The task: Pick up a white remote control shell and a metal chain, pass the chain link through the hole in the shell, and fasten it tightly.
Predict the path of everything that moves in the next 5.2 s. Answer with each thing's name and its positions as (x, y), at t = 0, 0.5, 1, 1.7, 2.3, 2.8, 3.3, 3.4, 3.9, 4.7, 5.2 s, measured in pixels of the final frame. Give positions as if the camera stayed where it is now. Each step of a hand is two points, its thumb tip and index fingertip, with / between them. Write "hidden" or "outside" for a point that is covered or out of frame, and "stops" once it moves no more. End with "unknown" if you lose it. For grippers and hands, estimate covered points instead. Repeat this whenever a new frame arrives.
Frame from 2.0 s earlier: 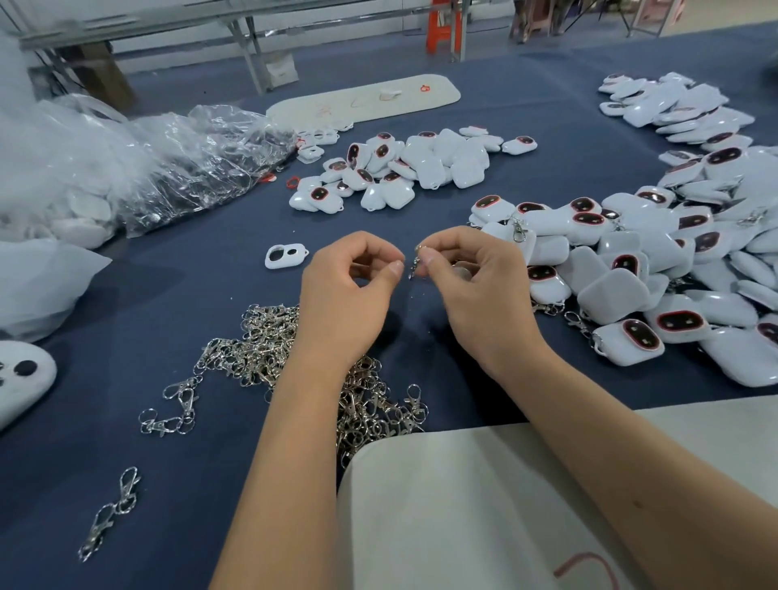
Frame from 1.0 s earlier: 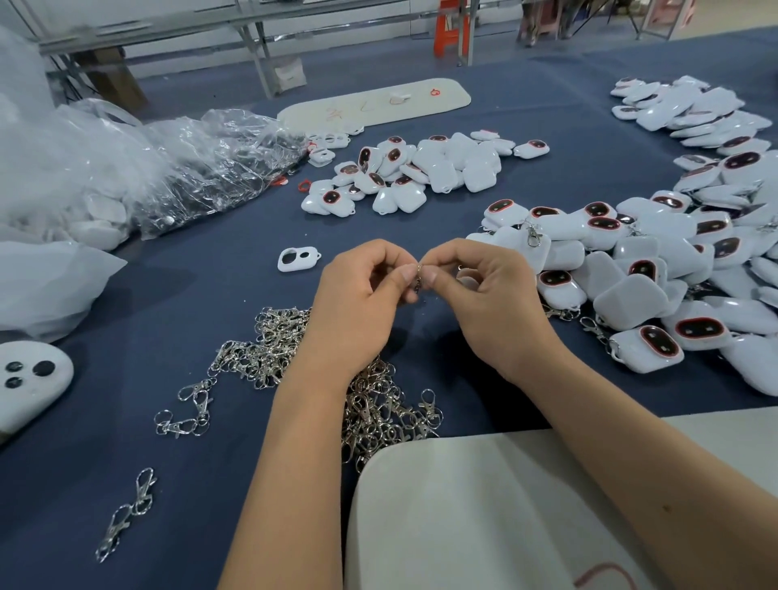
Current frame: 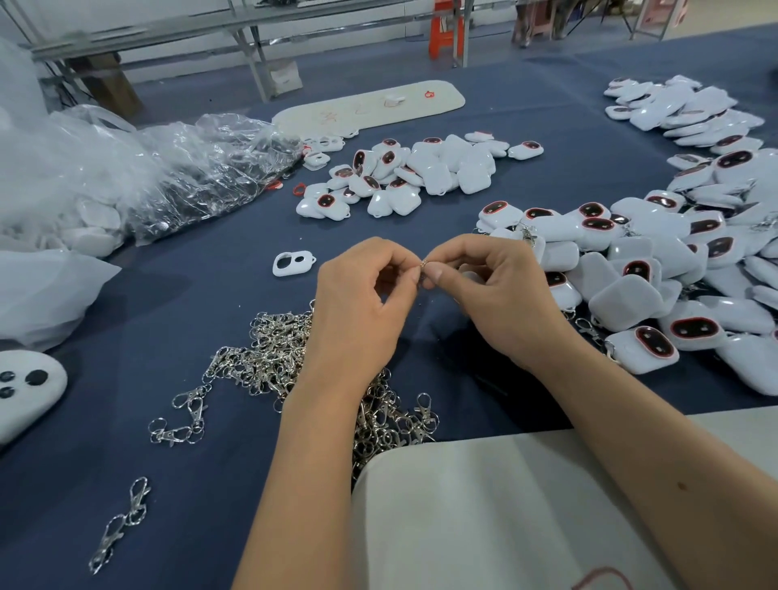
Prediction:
white remote control shell: (472, 276) (460, 288) (465, 282) (469, 278) (472, 275) (476, 273) (472, 276) (461, 285) (463, 263) (462, 281) (459, 286)
metal chain with clasp: (422, 273) (418, 292) (419, 282) (426, 279) (424, 274) (426, 276) (421, 276) (418, 273) (430, 285) (439, 287) (437, 285)
left hand: (411, 271)/(421, 273) (405, 287)/(414, 293) (400, 271)/(408, 278) (404, 281)/(415, 286) (410, 269)/(420, 272) (411, 267)/(419, 271) (407, 264)/(414, 268) (403, 261)/(412, 268) (416, 286)/(422, 289) (429, 305)/(435, 309) (427, 301)/(433, 307)
right hand: (430, 268)/(425, 275) (430, 278)/(423, 286) (426, 271)/(420, 277) (437, 263)/(427, 278) (432, 266)/(415, 261) (433, 268)/(427, 272) (429, 263)/(425, 275) (443, 251)/(440, 268) (447, 239)/(440, 239) (446, 255)/(443, 286) (448, 261)/(447, 291)

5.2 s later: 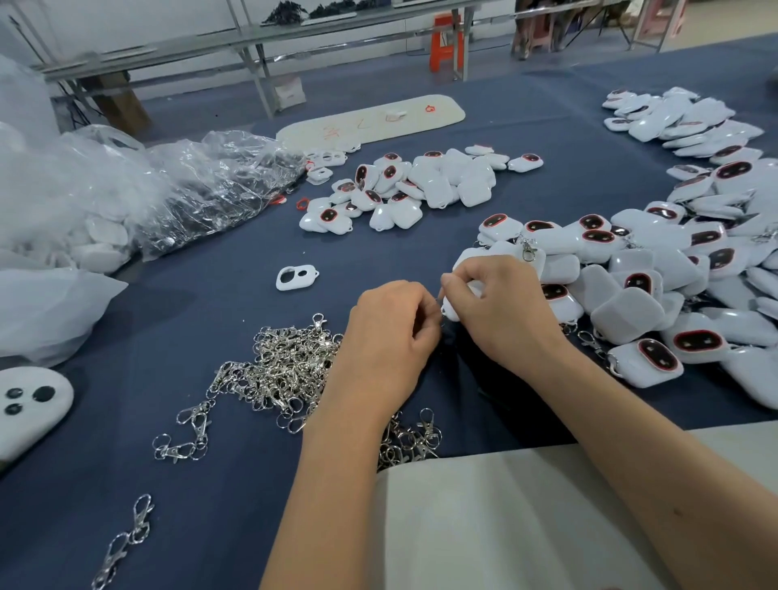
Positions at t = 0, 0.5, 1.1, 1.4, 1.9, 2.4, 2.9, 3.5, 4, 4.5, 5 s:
white remote control shell: (461, 299) (466, 286) (458, 284) (459, 284) (468, 273) (438, 273) (447, 266) (443, 265) (447, 266) (467, 253) (515, 262)
metal chain with clasp: (439, 299) (444, 299) (436, 295) (435, 309) (448, 297) (409, 290) (416, 305) (409, 289) (418, 283) (431, 271) (477, 285)
left hand: (429, 315)/(435, 321) (436, 297)/(445, 289) (422, 286)/(432, 282) (415, 299)/(430, 298) (441, 286)/(445, 280) (400, 277)/(405, 271) (409, 288)/(419, 285) (406, 283)/(415, 278) (406, 285)/(415, 290) (421, 282)/(427, 277) (395, 283)/(397, 270)
right hand: (449, 274)/(449, 305) (456, 260)/(447, 287) (444, 263)/(458, 282) (447, 267)/(465, 284) (459, 252)/(468, 263) (419, 295)/(422, 255) (433, 264)/(433, 278) (430, 276)/(432, 261) (431, 277)/(433, 259) (444, 260)/(454, 245) (501, 262)/(565, 181)

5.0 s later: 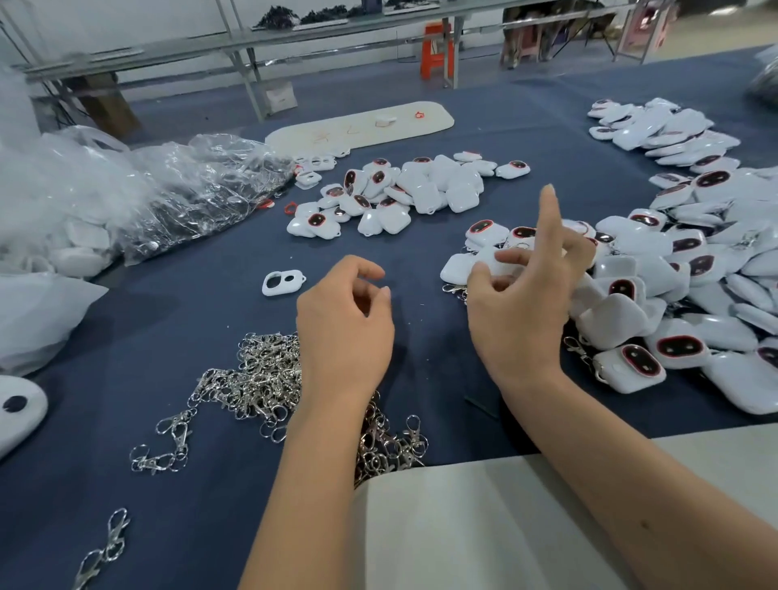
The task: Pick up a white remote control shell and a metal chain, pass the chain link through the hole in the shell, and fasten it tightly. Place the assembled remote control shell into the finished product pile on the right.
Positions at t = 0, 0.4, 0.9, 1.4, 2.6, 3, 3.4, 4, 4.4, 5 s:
white remote control shell: (393, 218) (393, 218) (408, 261) (424, 307) (437, 311) (447, 292) (447, 293) (443, 294) stops
metal chain with clasp: hidden hidden hidden hidden (401, 305) (400, 305) (397, 301) (393, 284) (400, 304) (400, 300)
left hand: (382, 289)/(384, 276) (355, 321)/(339, 313) (327, 304)/(336, 314) (376, 324)/(366, 331) (395, 316)/(394, 307) (393, 300)/(392, 306) (390, 299)/(386, 306) (390, 289)/(389, 293) (387, 290)/(392, 296) (381, 287)/(390, 296)
right hand: (488, 268)/(549, 189) (376, 277)/(381, 231) (356, 257)/(368, 238) (399, 270)/(389, 285) (405, 287)/(408, 297) (403, 290)/(410, 276) (396, 289)/(404, 278) (404, 283)/(395, 285) stops

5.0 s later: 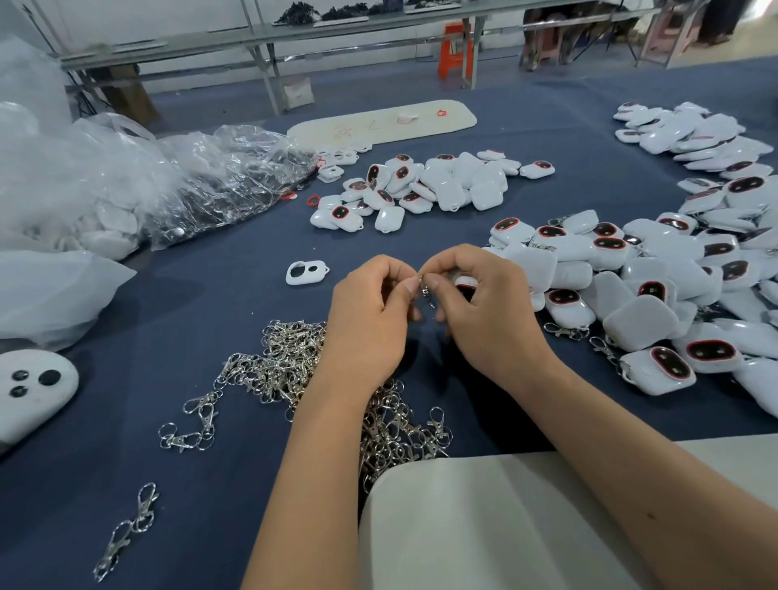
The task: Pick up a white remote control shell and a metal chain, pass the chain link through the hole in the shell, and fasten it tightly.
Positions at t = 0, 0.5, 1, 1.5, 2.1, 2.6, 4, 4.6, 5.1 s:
white remote control shell: (464, 290) (469, 287) (469, 289) (468, 288) (469, 266) (484, 264) (469, 278) (457, 268) (454, 272)
metal chain with clasp: (427, 293) (428, 291) (423, 290) (418, 284) (440, 296) (448, 305) (450, 311) (442, 289) (424, 309)
left hand: (407, 279)/(417, 288) (409, 276)/(420, 285) (406, 272)/(418, 281) (403, 269)/(415, 281) (413, 279)/(422, 287) (423, 290)/(431, 302) (425, 301)/(441, 308) (426, 275)/(432, 267) (402, 299)/(423, 296)
right hand: (432, 275)/(422, 280) (436, 270)/(427, 273) (426, 272)/(424, 282) (432, 269)/(426, 276) (470, 254)/(471, 225) (464, 256)/(480, 220) (459, 251)/(464, 277) (453, 253)/(449, 262) (428, 261)/(436, 273)

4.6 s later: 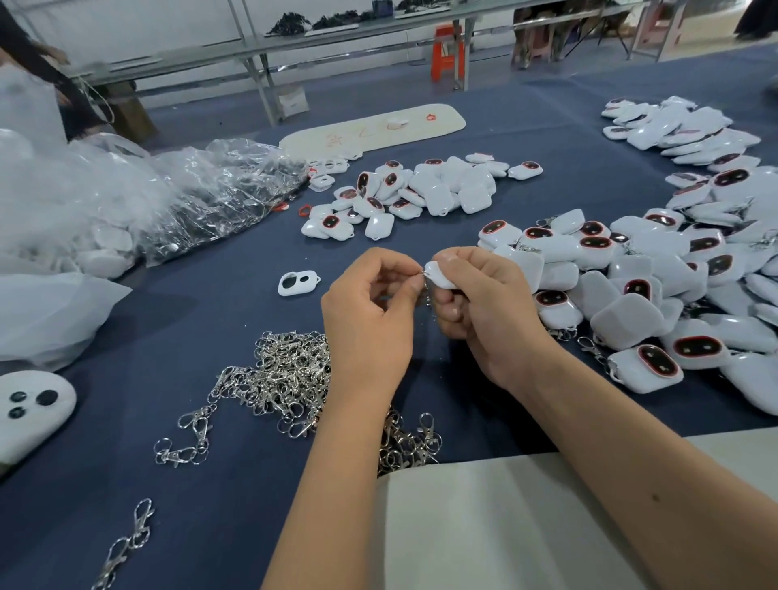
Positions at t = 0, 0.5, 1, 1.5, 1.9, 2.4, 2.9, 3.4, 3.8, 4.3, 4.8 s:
white remote control shell: (444, 274) (440, 278) (441, 266) (435, 270) (439, 271) (436, 262) (439, 268) (444, 269) (435, 262) (429, 270) (435, 259)
metal chain with clasp: (428, 296) (413, 315) (417, 288) (402, 292) (411, 304) (409, 281) (409, 281) (413, 295) (406, 273) (401, 289) (394, 277)
left hand: (412, 282)/(417, 274) (390, 306)/(411, 302) (409, 278)/(412, 275) (389, 275)/(403, 277) (391, 281)/(407, 288) (407, 275)/(405, 270) (400, 282)/(401, 276) (393, 293)/(410, 289) (404, 278)/(413, 273) (385, 284)/(399, 283) (381, 280)/(399, 277)
right hand: (438, 259)/(435, 268) (413, 268)/(423, 280) (428, 257)/(419, 260) (415, 287)/(414, 258) (419, 283)/(418, 263) (417, 275)/(419, 248) (431, 275)/(420, 255) (433, 272)/(428, 256) (433, 270)/(428, 249) (425, 277)/(421, 259) (435, 271)/(427, 238)

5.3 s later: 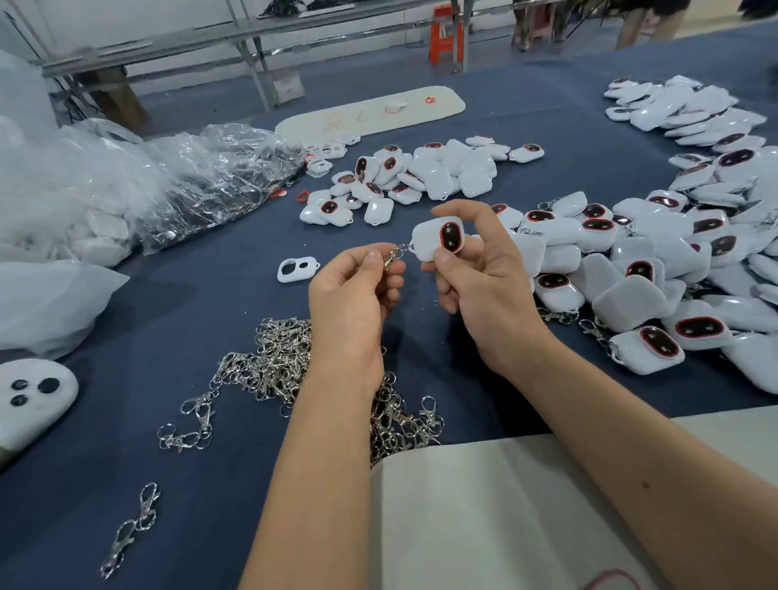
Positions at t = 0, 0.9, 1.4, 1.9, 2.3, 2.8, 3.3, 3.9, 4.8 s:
white remote control shell: (438, 238) (442, 240) (449, 241) (442, 279) (422, 307) (431, 296) (437, 300) (413, 274) hidden
metal chain with clasp: (394, 255) (416, 261) (419, 263) (398, 263) (393, 263) (413, 273) (425, 273) (382, 247) hidden
left hand: (375, 258)/(396, 253) (415, 262)/(413, 258) (427, 274)/(411, 258) (414, 271)/(412, 254) (404, 276)/(401, 257) (410, 284)/(419, 271) (409, 289)/(425, 277) (374, 253)/(374, 250) (373, 253)/(379, 259)
right hand: (438, 255)/(432, 217) (445, 248)/(437, 205) (450, 243)/(447, 218) (436, 260)/(417, 252) (416, 270)/(407, 278) (429, 264)/(427, 274) (433, 268)/(432, 276) (420, 266)/(410, 270) (538, 202)/(585, 152)

